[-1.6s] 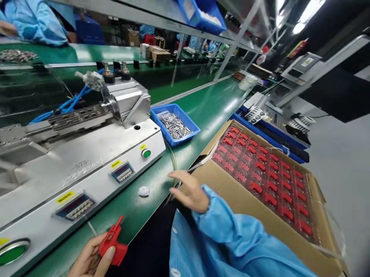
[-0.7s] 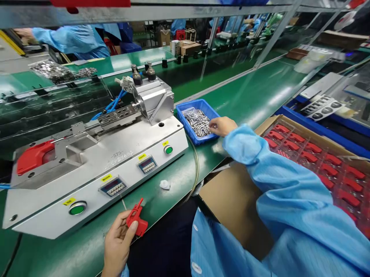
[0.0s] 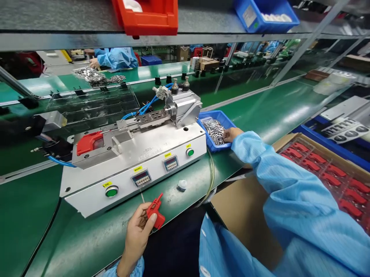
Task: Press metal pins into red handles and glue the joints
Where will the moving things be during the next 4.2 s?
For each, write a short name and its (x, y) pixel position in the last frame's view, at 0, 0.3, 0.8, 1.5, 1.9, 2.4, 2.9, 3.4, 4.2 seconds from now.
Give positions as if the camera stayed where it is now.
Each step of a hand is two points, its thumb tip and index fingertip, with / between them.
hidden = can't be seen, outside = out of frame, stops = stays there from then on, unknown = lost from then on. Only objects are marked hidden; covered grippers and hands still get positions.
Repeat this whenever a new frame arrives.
red plastic handle: (155, 213) (155, 212) (154, 211) (144, 202) (138, 207) (136, 212) (146, 210) (87, 124) (82, 138)
red plastic handle: (89, 142) (89, 142) (89, 142) (89, 142) (89, 142) (70, 125) (123, 148) (127, 149) (127, 149)
small metal pin: hidden (222, 131) (221, 125) (104, 122) (108, 123) (123, 131) (140, 140) (142, 143) (142, 143)
left hand: (155, 211)/(153, 207) (155, 211)/(155, 207) (154, 209)/(155, 206) (137, 200)/(148, 192) (141, 204)/(149, 197) (139, 207)/(147, 197) (150, 208)/(151, 199) (76, 131)/(80, 121) (100, 181)/(107, 177)
right hand: (217, 136)/(219, 134) (216, 131)/(218, 131) (220, 125)/(226, 123) (107, 118)/(103, 121) (110, 123)/(108, 126) (84, 118)/(81, 122) (138, 145)/(134, 139) (177, 158)/(174, 155) (186, 148)/(182, 145)

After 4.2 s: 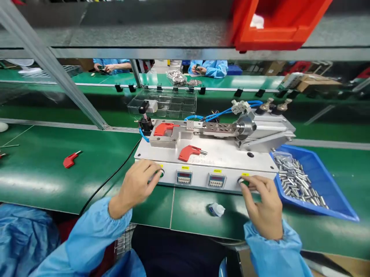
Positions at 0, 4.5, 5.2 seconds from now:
red plastic handle: hidden outside (171, 202)
left hand: (159, 165)/(163, 165) (169, 228)/(170, 226) (175, 204)/(174, 199)
right hand: (244, 180)/(239, 174) outside/(369, 264) (205, 210)/(205, 199)

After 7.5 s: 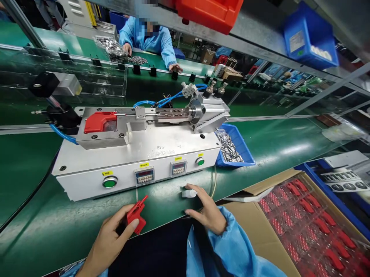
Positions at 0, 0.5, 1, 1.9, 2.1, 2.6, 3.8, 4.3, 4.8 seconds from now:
red plastic handle: (99, 122) (99, 122) (99, 122) (99, 122) (99, 122) (100, 112) (172, 140) stops
red plastic handle: (136, 215) (137, 213) (138, 213) (140, 204) (138, 205) (138, 206) (114, 106) (102, 116) (102, 116)
small metal pin: hidden hidden hidden (122, 104) (126, 104) hidden (186, 139) stops
left hand: (136, 219)/(138, 207) (137, 215)/(140, 205) (136, 214)/(139, 203) (137, 210)/(141, 200) (136, 211)/(141, 202) (135, 212)/(140, 202) (103, 109)/(100, 103) (105, 162)/(109, 162) (107, 179)/(119, 177)
right hand: (188, 207)/(187, 186) (220, 146)/(222, 148) (217, 142)/(222, 143) (124, 101)/(121, 103) (127, 106)/(124, 108) (113, 108)/(109, 110) (206, 171)/(203, 157) (203, 159)/(201, 152) (202, 161)/(200, 158)

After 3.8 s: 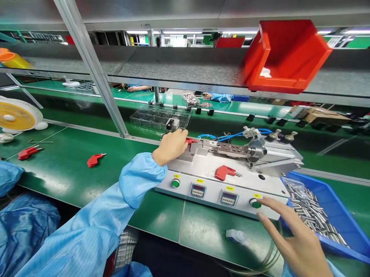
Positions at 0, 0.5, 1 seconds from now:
red plastic handle: (190, 141) (182, 145) (182, 145)
left hand: (184, 141)/(183, 138) (178, 172)/(178, 174) (174, 184)/(179, 186)
right hand: (259, 215)/(255, 199) (256, 204)/(254, 197) (255, 207)/(253, 203)

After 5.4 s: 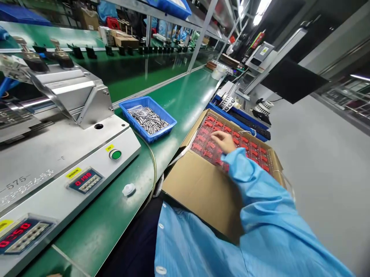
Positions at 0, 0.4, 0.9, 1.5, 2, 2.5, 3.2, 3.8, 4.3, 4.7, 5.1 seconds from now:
red plastic handle: hidden hidden hidden (106, 265) (51, 259) (73, 245) (65, 250) (70, 247) (70, 247) (70, 247) (72, 245)
small white glue bottle: (129, 189) (129, 189) (129, 189) (129, 189) (122, 182) (110, 194) (114, 200) (115, 201) (113, 202) (113, 202) (115, 200)

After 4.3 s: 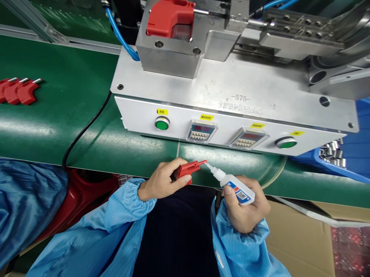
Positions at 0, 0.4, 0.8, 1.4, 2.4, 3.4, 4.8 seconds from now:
red plastic handle: (169, 17) (169, 17) (169, 17) (169, 17) (169, 17) (169, 17) (173, 6)
red plastic handle: (187, 171) (187, 171) (188, 170) (188, 171) (186, 173) (191, 169) (190, 163)
small white glue bottle: (236, 189) (236, 189) (235, 187) (238, 183) (246, 174) stops
left hand: (191, 174)/(189, 169) (191, 173)/(189, 170) (191, 174)/(189, 170) (190, 174)/(188, 170) (187, 176)/(186, 171) (191, 170)/(191, 168) (189, 165)/(193, 152)
right hand: (223, 179)/(225, 181) (223, 179)/(226, 182) (223, 181)/(225, 182) (234, 184)/(228, 177) (327, 136)/(333, 146) unknown

